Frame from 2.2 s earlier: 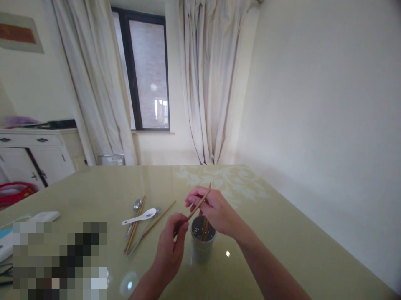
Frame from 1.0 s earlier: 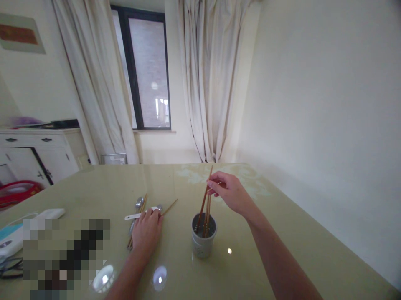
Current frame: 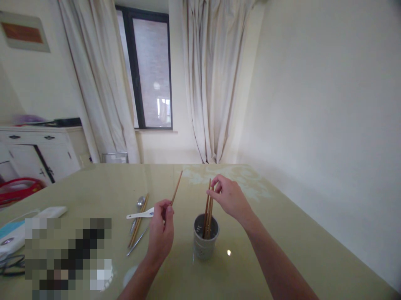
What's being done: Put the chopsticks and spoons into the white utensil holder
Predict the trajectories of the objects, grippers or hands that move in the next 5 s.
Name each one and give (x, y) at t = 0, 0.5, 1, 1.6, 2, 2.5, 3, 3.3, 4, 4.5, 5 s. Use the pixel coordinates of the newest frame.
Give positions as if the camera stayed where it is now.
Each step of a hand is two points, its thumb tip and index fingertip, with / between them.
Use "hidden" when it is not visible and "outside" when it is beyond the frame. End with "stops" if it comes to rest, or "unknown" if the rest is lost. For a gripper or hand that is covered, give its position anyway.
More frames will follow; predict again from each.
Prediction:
wooden chopstick: (172, 201) (198, 202) (229, 195) (214, 210) (213, 210) (213, 209) hidden hidden hidden hidden hidden
wooden chopstick: (139, 223) (139, 223) (141, 217) (142, 213) (143, 211) (143, 212) (196, 206) (222, 181) (205, 208) (205, 209) hidden
wooden chopstick: (137, 223) (137, 223) (137, 223) (137, 223) (137, 223) (137, 223) (137, 223) (137, 223) (137, 223) (144, 211) (183, 204)
left hand: (171, 206)/(170, 205) (184, 215)/(188, 212) (145, 214)/(146, 212) (145, 211)/(145, 214) (140, 214)/(138, 219) (142, 214)/(140, 220) (189, 216)/(187, 220) (162, 204)/(163, 207) (140, 216)/(136, 222) (142, 214)/(139, 219) (175, 210)/(175, 213)
right hand: (208, 191)/(210, 189) (207, 180)/(208, 191) (233, 167)/(231, 177) (213, 192)/(214, 203) (212, 192)/(215, 203) (220, 179)/(226, 194) (205, 183)/(203, 188) (241, 162)/(236, 166) (207, 185)/(207, 184) (206, 184)/(204, 182) (202, 184)/(199, 183)

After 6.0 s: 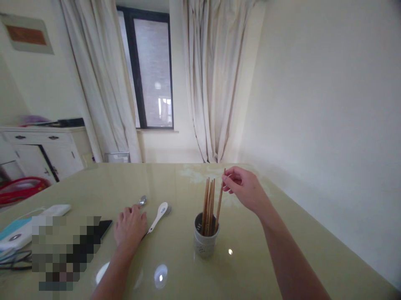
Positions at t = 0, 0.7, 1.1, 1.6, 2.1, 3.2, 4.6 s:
wooden chopstick: (220, 202) (214, 208) hidden hidden hidden hidden hidden
short metal spoon: (141, 205) (142, 208) (151, 192) (196, 204) (203, 208) (207, 214) (207, 214)
white ceramic spoon: (159, 215) (159, 215) (159, 215) (159, 215) (159, 215) (187, 210) (212, 226)
long metal spoon: (152, 228) (152, 228) (152, 228) (152, 228) (152, 228) (152, 228) (157, 220)
left hand: (142, 212)/(138, 211) (137, 214)/(138, 214) (152, 199)/(154, 199) (183, 210)/(187, 210) (157, 217)/(156, 217) (185, 212)/(183, 208) (156, 216)/(157, 219)
right hand: (222, 177)/(224, 179) (216, 186)/(217, 195) (216, 177)/(219, 182) (211, 184)/(208, 185) (213, 192)/(211, 197) (194, 199)/(192, 195) (211, 218)/(212, 218)

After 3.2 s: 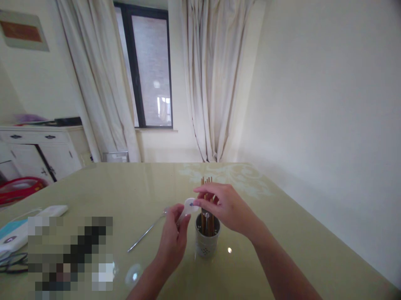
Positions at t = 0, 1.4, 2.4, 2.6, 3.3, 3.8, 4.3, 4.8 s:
white utensil holder: (207, 236) (207, 236) (207, 236) (206, 235) (206, 235) (207, 236) (209, 227) (236, 205)
white ceramic spoon: (187, 210) (212, 226) stops
long metal spoon: (149, 230) (157, 220) (215, 193) (213, 197) (205, 207) (249, 187) stops
left hand: (185, 213)/(183, 208) (155, 216)/(156, 219) (202, 230)/(196, 206) (212, 242)/(204, 211) (213, 241)/(208, 218) (207, 254)/(205, 222) (208, 240)/(204, 222) (201, 238)/(200, 215)
right hand: (194, 199)/(192, 195) (211, 217)/(212, 218) (234, 171)/(228, 170) (227, 175)/(220, 174) (204, 194)/(206, 200) (239, 192)/(235, 206) (203, 241)/(207, 207) (230, 206)/(237, 194)

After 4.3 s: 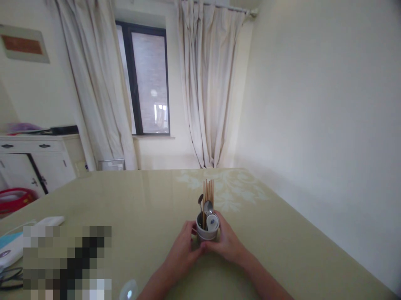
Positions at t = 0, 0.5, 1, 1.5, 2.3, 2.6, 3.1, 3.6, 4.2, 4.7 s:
white utensil holder: (207, 232) (233, 210) (242, 203) (243, 204) (206, 221) (191, 241) (188, 250) stops
bundle of wooden chopsticks: (208, 199) (208, 199) (208, 199) (208, 199) (208, 199) (208, 199) (182, 211) (184, 212) (188, 212) (162, 174)
left hand: (207, 246)/(203, 228) (200, 245)/(198, 221) (200, 244)/(199, 221) (191, 234)/(198, 229) (191, 219)/(190, 212) (172, 208)/(188, 208) (186, 197)/(190, 198) (191, 198)/(193, 200) (196, 194)/(198, 200) (145, 146)/(150, 154)
right hand: (202, 247)/(206, 212) (228, 211)/(234, 199) (238, 204)/(245, 197) (236, 206)/(247, 197) (202, 231)/(206, 211) (188, 260)/(190, 227) (186, 275)/(186, 233) stops

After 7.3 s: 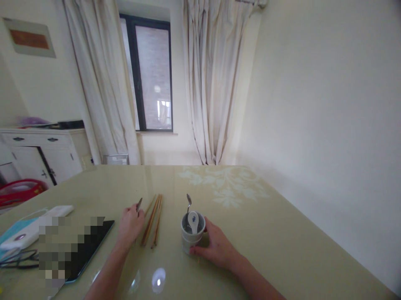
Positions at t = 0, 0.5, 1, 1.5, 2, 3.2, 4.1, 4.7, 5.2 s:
white utensil holder: (193, 233) (193, 233) (194, 233) (195, 232) (195, 231) (200, 225) (205, 220) stops
white ceramic spoon: (194, 223) (194, 223) (194, 223) (194, 223) (194, 223) (146, 217) (152, 212) (149, 212) (149, 213)
long metal spoon: (189, 210) (189, 210) (153, 196) (143, 218) (145, 211) hidden (144, 210) stops
left hand: (141, 208)/(142, 207) (168, 201)/(171, 205) (155, 195)/(156, 193) (138, 213)/(137, 208) (141, 215)/(144, 211) (148, 199)/(149, 202) (158, 215)/(150, 206) (149, 211)/(147, 210) (144, 213)/(146, 212)
right hand: (189, 254)/(192, 221) (189, 254)/(191, 220) (190, 253)/(192, 220) (191, 251)/(194, 220) (191, 250)/(193, 220) (196, 241)/(199, 216) (201, 233)/(206, 212) stops

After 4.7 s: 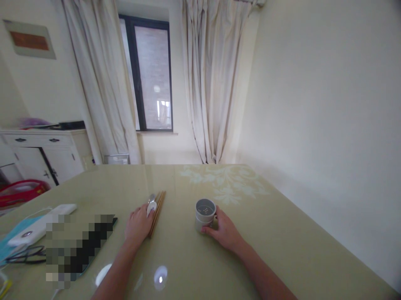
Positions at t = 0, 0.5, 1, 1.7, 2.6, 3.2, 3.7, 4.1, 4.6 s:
white ceramic spoon: (151, 209) (151, 210) (144, 207) (140, 207) (138, 210) stops
wooden chopstick: hidden hidden hidden hidden hidden hidden (173, 202) (210, 192) (209, 191)
left hand: (150, 209)/(149, 208) (146, 211)/(148, 210) (140, 208)/(141, 206) (136, 208)/(137, 207) (156, 212)/(155, 214) (158, 213)/(159, 215) (169, 207)/(170, 209) (186, 217)/(190, 214) (162, 216)/(162, 218)
right hand: (201, 229)/(206, 209) (202, 229)/(205, 209) (202, 229)/(205, 209) (202, 229)/(205, 210) (202, 229)/(205, 209) (202, 231)/(205, 210) (215, 214)/(217, 195) (215, 178)/(210, 185) (207, 182)/(206, 182)

